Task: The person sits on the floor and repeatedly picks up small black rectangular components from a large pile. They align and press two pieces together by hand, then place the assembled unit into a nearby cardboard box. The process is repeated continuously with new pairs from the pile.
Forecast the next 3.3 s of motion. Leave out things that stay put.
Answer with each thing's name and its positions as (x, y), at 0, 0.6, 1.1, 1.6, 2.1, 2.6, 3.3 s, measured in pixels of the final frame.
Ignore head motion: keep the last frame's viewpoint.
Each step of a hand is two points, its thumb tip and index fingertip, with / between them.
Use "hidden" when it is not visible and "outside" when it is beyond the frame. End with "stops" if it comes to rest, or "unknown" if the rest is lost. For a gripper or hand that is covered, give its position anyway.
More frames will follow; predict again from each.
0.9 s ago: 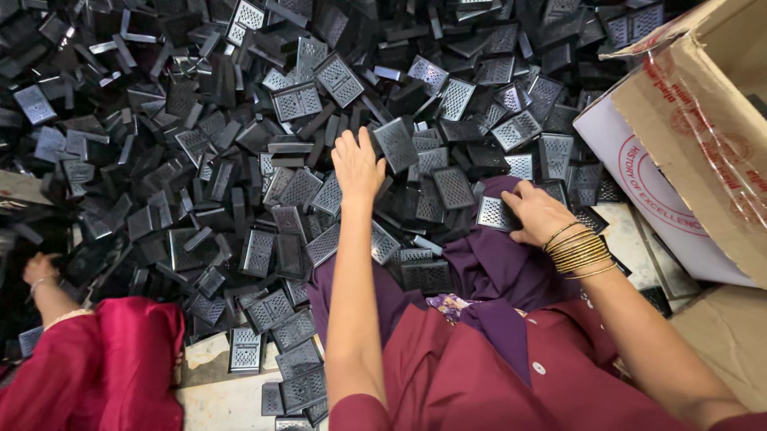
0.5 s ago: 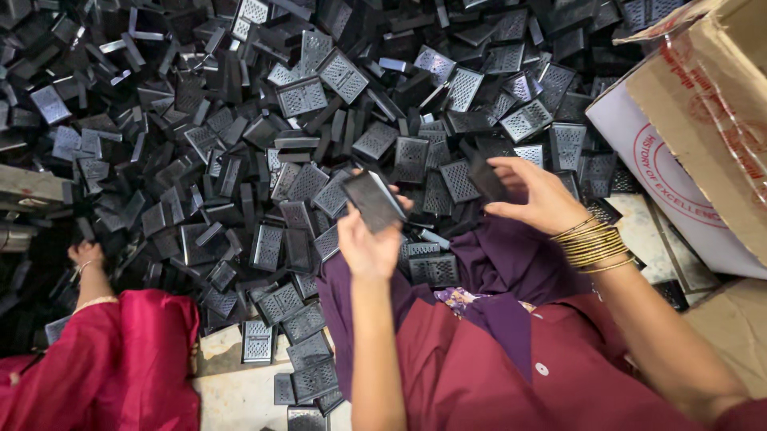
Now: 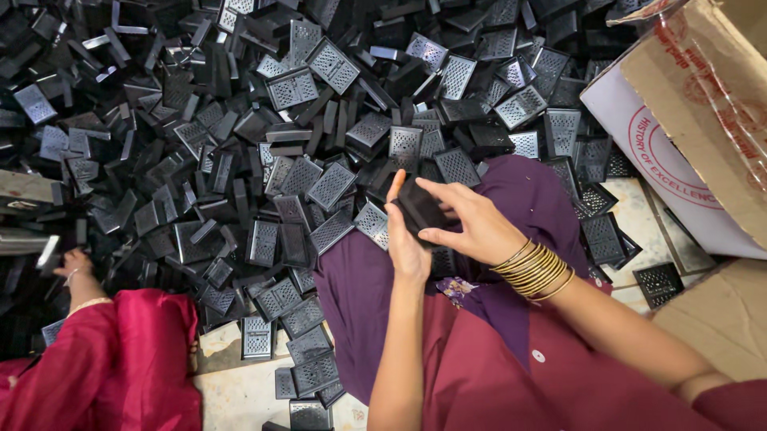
black rectangular plastic case half: (407, 208) (419, 214) (422, 217) (425, 220) (427, 221) (419, 232) (477, 158)
black perforated plastic case half: (424, 207) (424, 214) (427, 217) (428, 220) (430, 221) (422, 231) (479, 155)
left hand: (384, 205)/(398, 174) (389, 208)/(404, 179) (395, 206)/(409, 178) (399, 208)/(413, 182) (400, 207)/(418, 182) (375, 206)/(397, 219) (338, 227)/(365, 211)
right hand: (426, 236)/(422, 178) (426, 244)/(418, 187) (428, 242)/(419, 188) (427, 245)/(421, 191) (427, 248)/(419, 192) (433, 250)/(423, 220) (505, 180)/(504, 158)

